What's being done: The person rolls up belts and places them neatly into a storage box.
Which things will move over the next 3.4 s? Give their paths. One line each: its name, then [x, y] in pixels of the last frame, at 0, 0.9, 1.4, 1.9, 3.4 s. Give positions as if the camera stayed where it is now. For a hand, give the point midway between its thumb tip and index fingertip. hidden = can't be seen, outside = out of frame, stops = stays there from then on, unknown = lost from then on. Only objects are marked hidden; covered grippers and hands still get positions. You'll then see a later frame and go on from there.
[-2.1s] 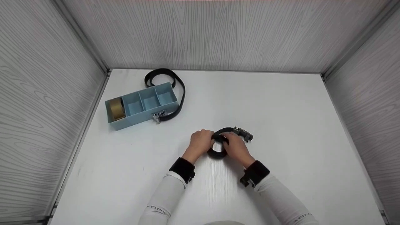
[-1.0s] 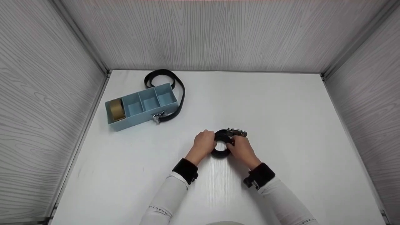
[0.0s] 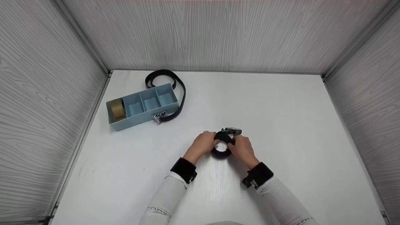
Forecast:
black belt with dark buckle: [224, 138] [226, 130] [224, 130] [219, 130] hidden
left hand: [214, 138] [221, 124] [220, 127] [214, 124] unknown
right hand: [228, 142] [229, 126] [227, 126] [222, 127] unknown

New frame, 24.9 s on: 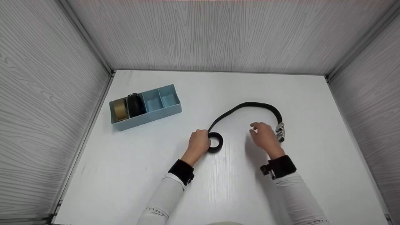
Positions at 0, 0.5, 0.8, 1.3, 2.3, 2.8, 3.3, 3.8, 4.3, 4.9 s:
black belt with silver buckle: [226, 114] [226, 113] [225, 116] [224, 117] [223, 121] [223, 122] [221, 124] stops
right hand: [249, 126] [217, 136] [216, 136] [219, 137] [219, 139] [220, 143] [219, 140] [220, 140] [220, 140] [221, 137]

